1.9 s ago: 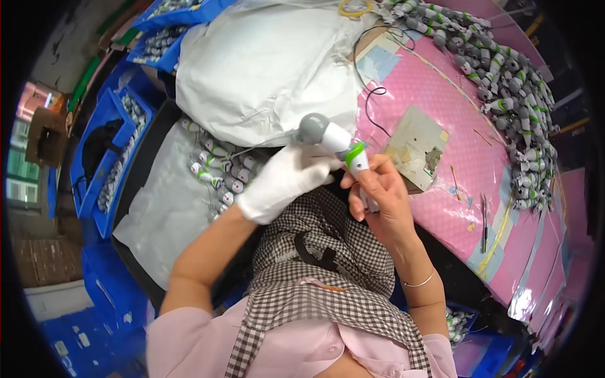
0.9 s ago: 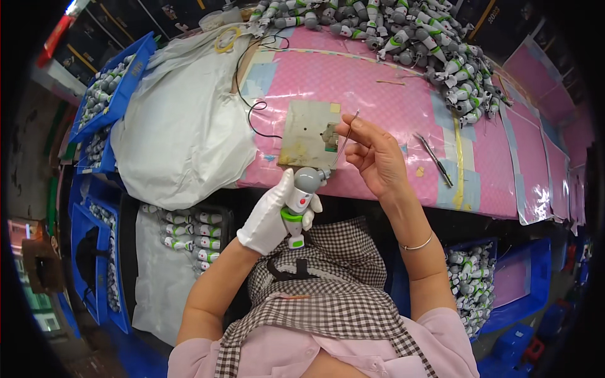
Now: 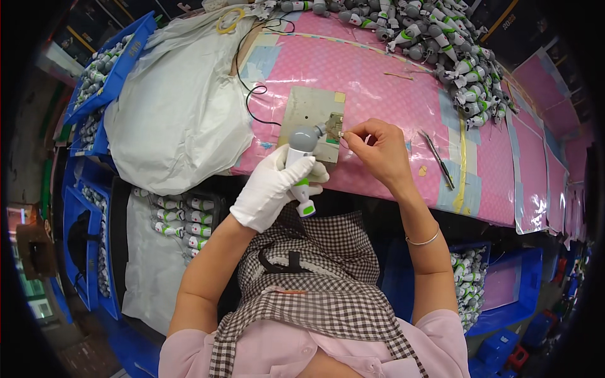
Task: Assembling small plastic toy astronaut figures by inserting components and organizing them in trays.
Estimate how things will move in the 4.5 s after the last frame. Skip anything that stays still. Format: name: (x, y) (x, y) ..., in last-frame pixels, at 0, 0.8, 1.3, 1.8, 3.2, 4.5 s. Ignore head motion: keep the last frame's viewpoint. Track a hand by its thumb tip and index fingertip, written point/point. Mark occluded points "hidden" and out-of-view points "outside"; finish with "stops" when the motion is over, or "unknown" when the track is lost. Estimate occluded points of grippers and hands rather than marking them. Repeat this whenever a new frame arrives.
white, green and gray toy arm: (301, 170) (265, 184) (196, 263) (209, 271) hidden hidden
white, green and gray toy arm: hidden hidden hidden (353, 66) (270, 137) (285, 129)
thin wooden swab: (381, 134) (381, 134) (381, 134) (381, 134) (381, 134) (300, 131)
left hand: (309, 156)/(314, 157) (267, 169)/(274, 177) (182, 266)/(185, 266) (202, 265)/(204, 273) (249, 126)/(261, 113) (277, 127)/(276, 125)
right hand: (349, 135)/(350, 136) (393, 59)/(391, 62) (415, 30)/(414, 34) (373, 73)/(360, 64) (330, 165)/(305, 149) (301, 146)/(303, 140)

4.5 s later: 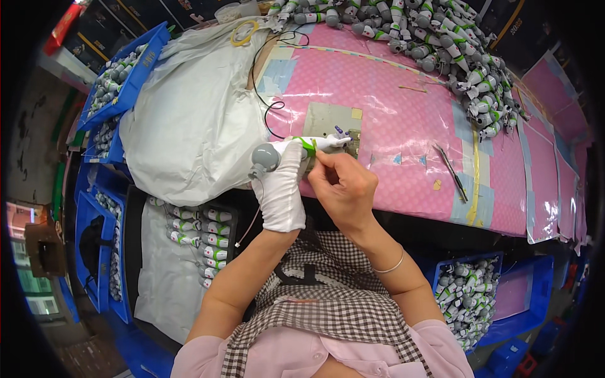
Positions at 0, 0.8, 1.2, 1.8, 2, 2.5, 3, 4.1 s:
white, green and gray toy arm: (301, 147) (300, 149) (301, 149) (301, 146) (293, 143) (296, 157) (317, 217) (325, 185)
thin wooden swab: (316, 151) (317, 157) (319, 154) (318, 155) (371, 149) hidden hidden hidden
left hand: (293, 145)/(291, 143) (297, 147)/(297, 144) (295, 144)/(297, 143) (298, 146)/(296, 142) (281, 140)/(275, 128) (260, 113)/(317, 108) (326, 196)/(341, 193) (332, 159)/(346, 165)
right hand: (317, 164)/(319, 159) (320, 167)/(323, 162) (322, 167)/(323, 161) (320, 168)/(321, 163) (374, 155)/(374, 150) (380, 134)/(377, 132) (383, 137)/(372, 135) (362, 142)/(363, 157)

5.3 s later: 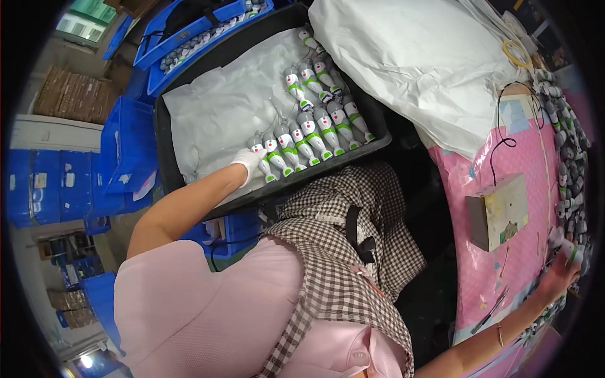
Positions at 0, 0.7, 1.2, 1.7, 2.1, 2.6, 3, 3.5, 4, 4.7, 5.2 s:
white, green and gray toy arm: (262, 161) (280, 154) stops
white, green and gray toy arm: (570, 249) (484, 211) (532, 200) (565, 256) (546, 259) (504, 295) (522, 284) (525, 281) (533, 285) (244, 145) (267, 156)
left hand: (263, 149)/(257, 154) (297, 141)/(281, 140) (486, 133)/(487, 126) (509, 122)/(517, 166) (509, 149)/(513, 191) (486, 215)/(473, 255) (487, 252)/(486, 238) (500, 239)/(491, 241) (502, 238)/(494, 241) (245, 127)/(244, 133) (269, 151)/(256, 150)
right hand: (574, 257)/(575, 248) (476, 216)/(478, 192) (485, 234)/(473, 196) (455, 255)/(487, 217) (446, 242)/(471, 223) (518, 259)/(519, 243) (503, 244)/(501, 240) (501, 242)/(497, 241) (521, 240)/(513, 235) (561, 231)/(566, 228) (531, 238)/(544, 217)

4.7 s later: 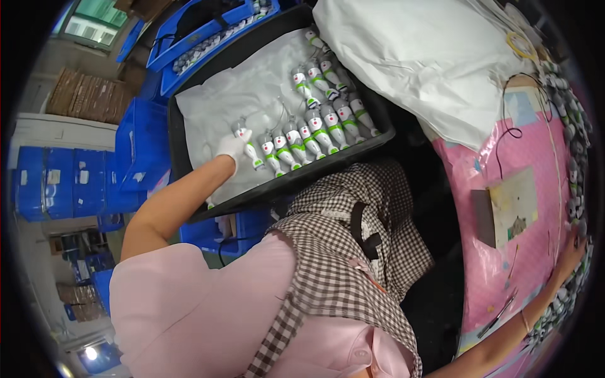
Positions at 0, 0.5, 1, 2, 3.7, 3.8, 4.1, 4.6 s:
white, green and gray toy arm: (248, 147) (269, 158) (277, 152) hidden hidden hidden hidden hidden
white, green and gray toy arm: hidden (546, 232) (470, 160) (463, 235) (487, 227) (479, 223) (477, 226) (478, 228)
thin wooden swab: (511, 266) (511, 266) (511, 266) hidden (515, 252) (507, 260) (508, 218) (510, 219)
left hand: (250, 130)/(249, 136) (273, 153)/(261, 152) (478, 123)/(484, 117) (494, 203)/(491, 231) (462, 234)/(480, 239) (452, 232)/(467, 244) (451, 236)/(466, 246) (449, 240)/(467, 249)
right hand: (571, 230)/(577, 227) (537, 234)/(551, 211) (486, 211)/(459, 181) (535, 248)/(533, 225) (512, 263)/(511, 265) (511, 261)/(510, 263) (502, 240)/(511, 229) (508, 241)/(512, 230)

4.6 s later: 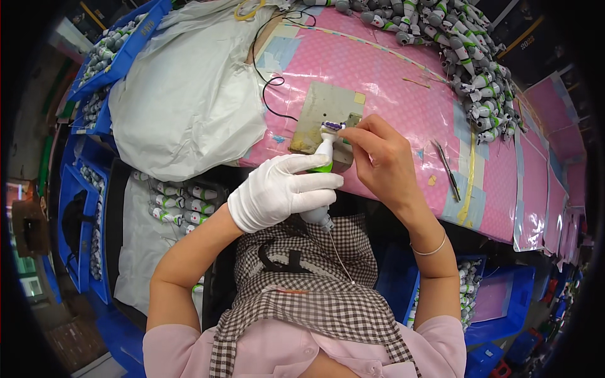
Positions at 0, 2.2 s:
white, green and gray toy arm: (320, 172) (147, 194)
left hand: (314, 205)/(329, 195) (146, 184)/(151, 187)
right hand: (356, 143)/(346, 135) (400, 136)/(401, 129)

